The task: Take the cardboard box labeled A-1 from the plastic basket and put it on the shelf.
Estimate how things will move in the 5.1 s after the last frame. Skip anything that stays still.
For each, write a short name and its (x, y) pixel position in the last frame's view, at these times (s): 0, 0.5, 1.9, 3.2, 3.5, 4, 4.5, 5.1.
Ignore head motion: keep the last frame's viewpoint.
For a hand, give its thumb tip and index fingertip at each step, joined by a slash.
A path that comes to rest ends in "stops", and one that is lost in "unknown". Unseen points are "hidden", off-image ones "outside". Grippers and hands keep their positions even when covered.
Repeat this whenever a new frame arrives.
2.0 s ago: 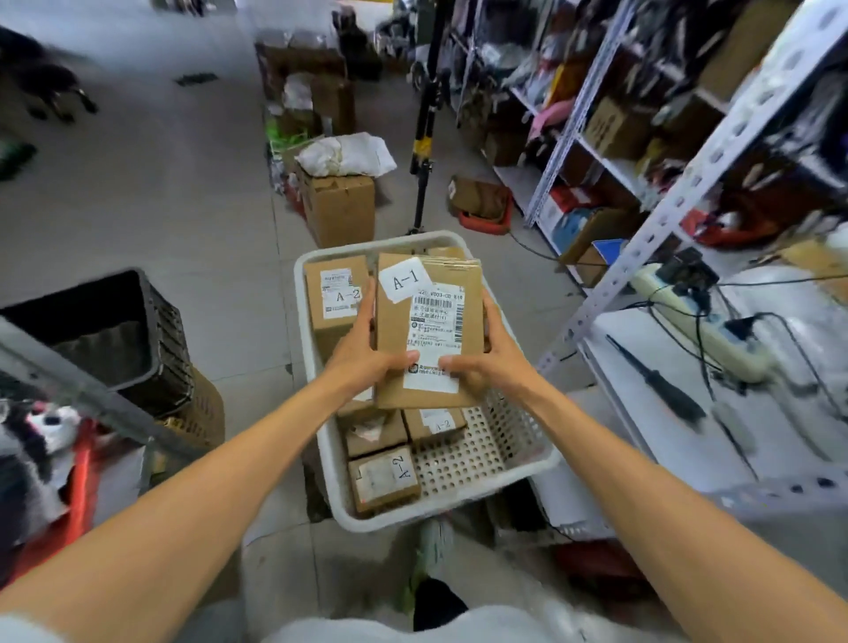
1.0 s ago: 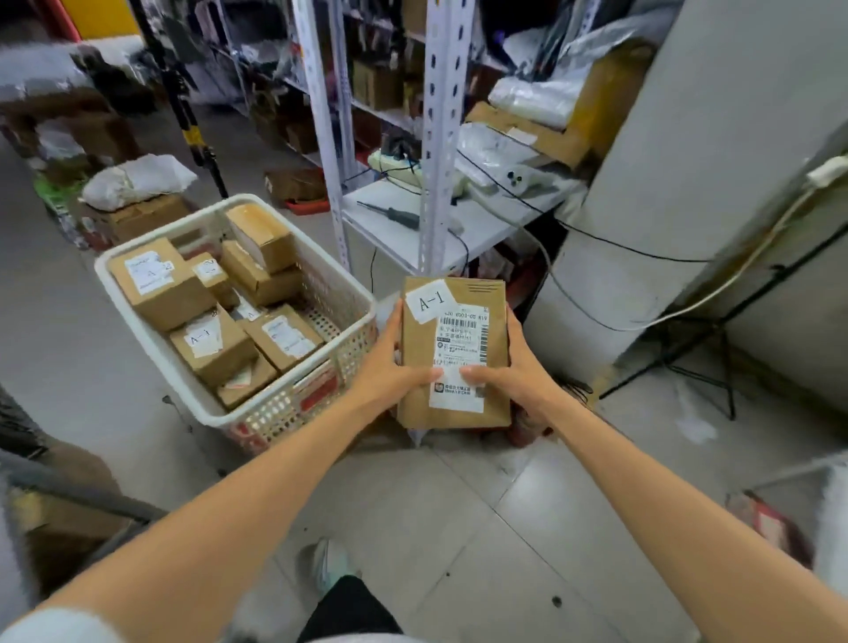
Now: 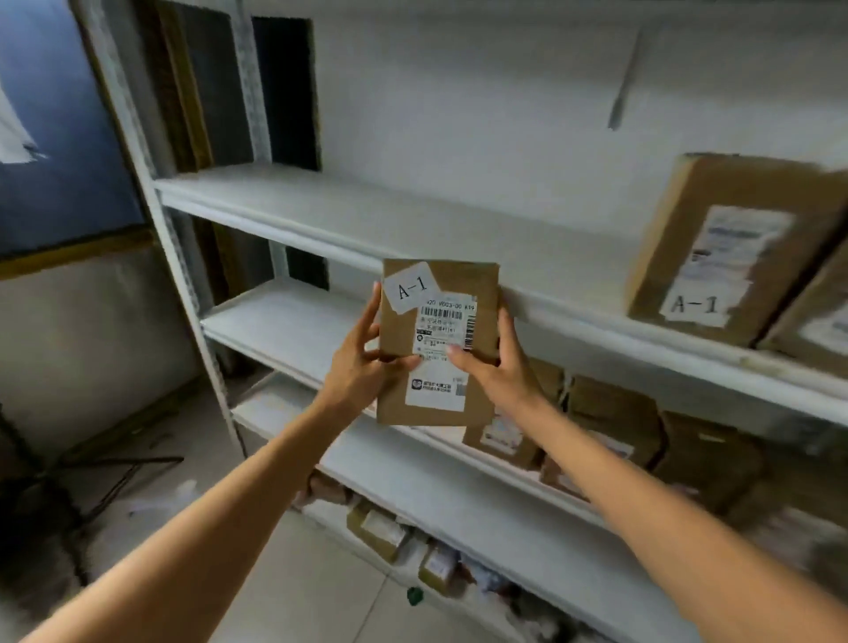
cardboard box with tilted A-1 sticker: (437, 342) (536, 212) (594, 208) hidden hidden hidden hidden hidden
left hand: (417, 361)/(379, 287) (504, 240)/(489, 184) (358, 315)/(359, 291) unknown
right hand: (443, 350)/(479, 298) (538, 238)/(616, 171) (391, 303)/(398, 276) unknown

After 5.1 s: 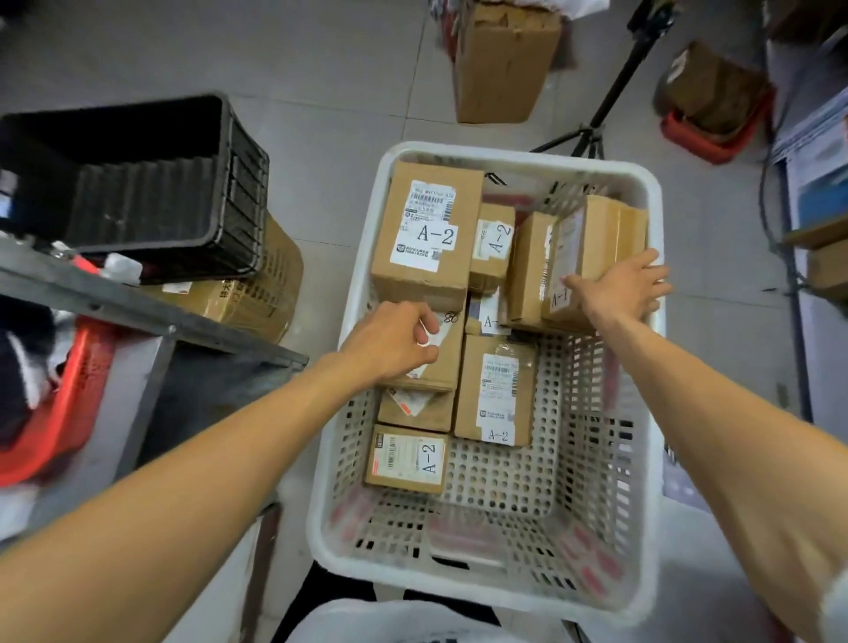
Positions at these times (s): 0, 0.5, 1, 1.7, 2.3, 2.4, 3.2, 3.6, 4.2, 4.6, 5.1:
small cardboard box labeled A-1: (596, 259) (534, 286) (570, 338) outside hidden hidden hidden hidden hidden hidden hidden
left hand: (438, 349)/(438, 331) (460, 313)/(436, 276) (490, 417)/(503, 277) unknown
right hand: (563, 277)/(649, 260) (544, 327)/(590, 291) (613, 444)/(652, 358) outside outside outside outside unknown

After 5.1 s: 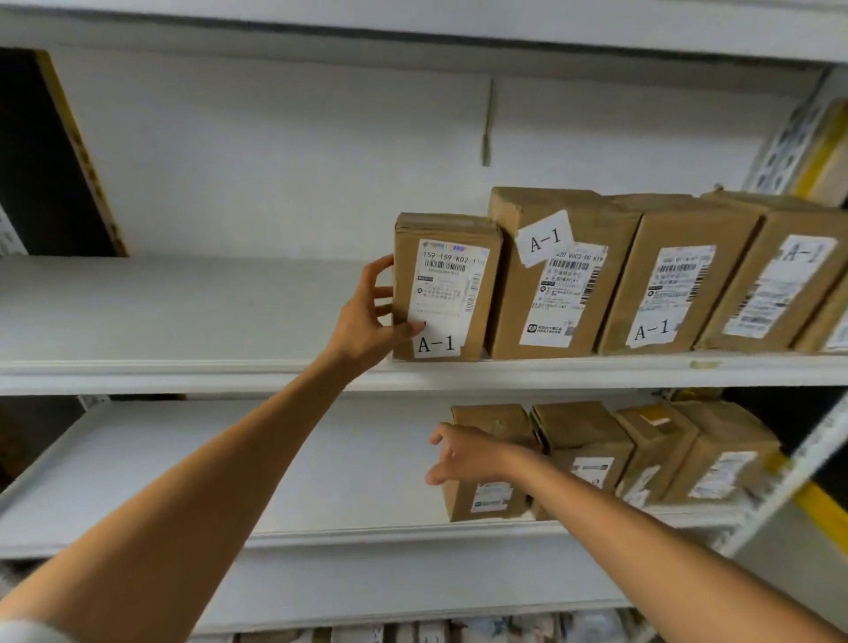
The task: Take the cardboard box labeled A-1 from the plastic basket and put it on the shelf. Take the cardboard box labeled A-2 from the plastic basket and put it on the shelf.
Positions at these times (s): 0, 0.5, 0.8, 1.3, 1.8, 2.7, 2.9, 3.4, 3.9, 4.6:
left hand: (423, 323)/(395, 260) (222, 466)/(213, 426) outside unknown
right hand: (423, 476)/(430, 441) (283, 526)/(282, 482) outside unknown

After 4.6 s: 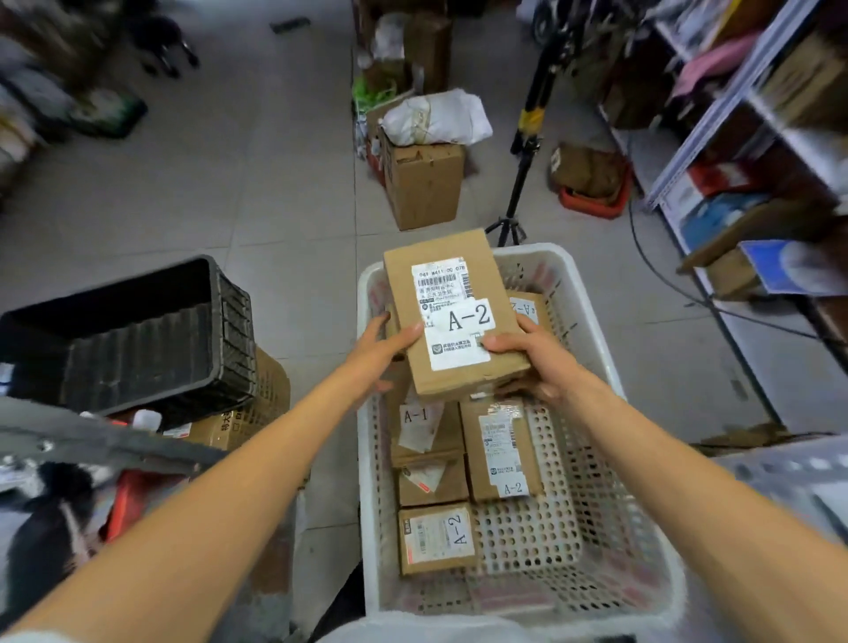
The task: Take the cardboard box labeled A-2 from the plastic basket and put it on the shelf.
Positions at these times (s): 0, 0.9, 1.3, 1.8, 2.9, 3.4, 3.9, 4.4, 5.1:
cardboard box labeled A-2: (454, 313) (443, 349) (527, 546) outside hidden hidden hidden hidden hidden
left hand: (426, 324)/(391, 310) (404, 437)/(336, 317) outside/(449, 496) outside unknown
right hand: (479, 347)/(485, 315) (459, 472)/(500, 318) outside/(620, 539) outside unknown

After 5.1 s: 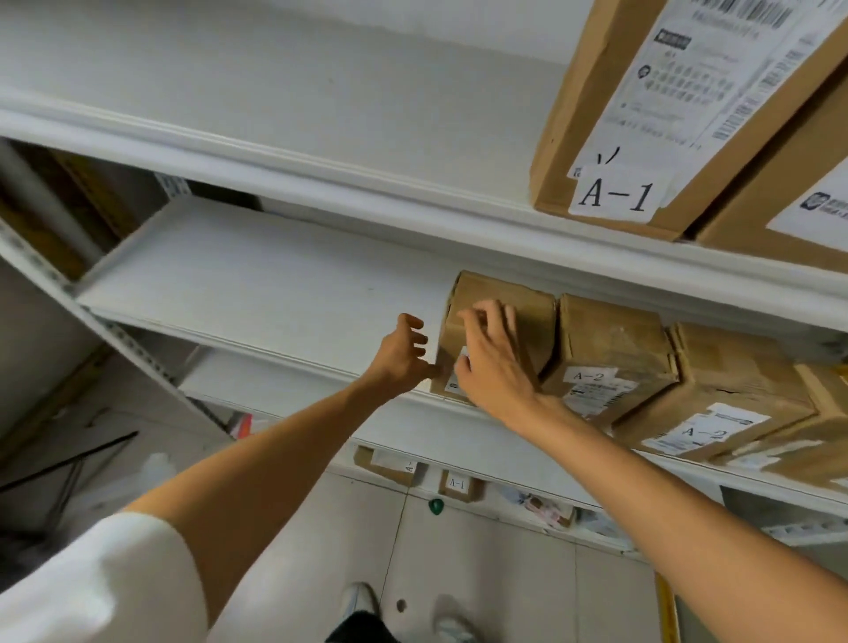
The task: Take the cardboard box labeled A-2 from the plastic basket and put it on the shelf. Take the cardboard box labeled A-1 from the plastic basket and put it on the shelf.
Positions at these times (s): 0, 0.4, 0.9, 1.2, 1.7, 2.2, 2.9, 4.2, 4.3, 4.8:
cardboard box labeled A-2: (497, 338) (491, 357) stops
left hand: (445, 370)/(422, 327) (312, 451)/(288, 412) outside unknown
right hand: (464, 361)/(462, 322) (362, 427)/(347, 404) outside unknown

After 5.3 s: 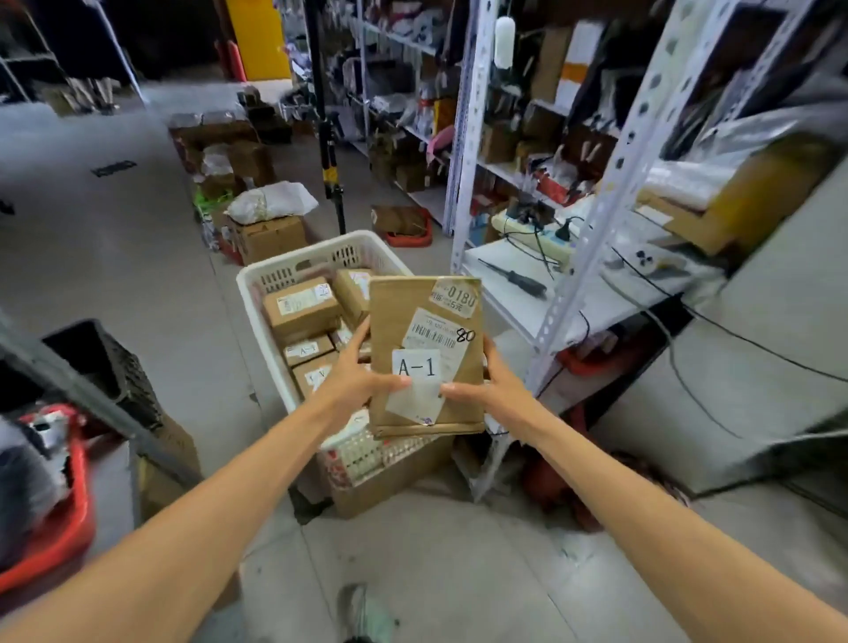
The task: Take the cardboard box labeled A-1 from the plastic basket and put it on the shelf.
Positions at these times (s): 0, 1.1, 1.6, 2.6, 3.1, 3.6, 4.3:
A-1 cardboard box marked 80: (427, 355) outside hidden hidden hidden hidden hidden
left hand: (410, 387)/(382, 323) outside unknown

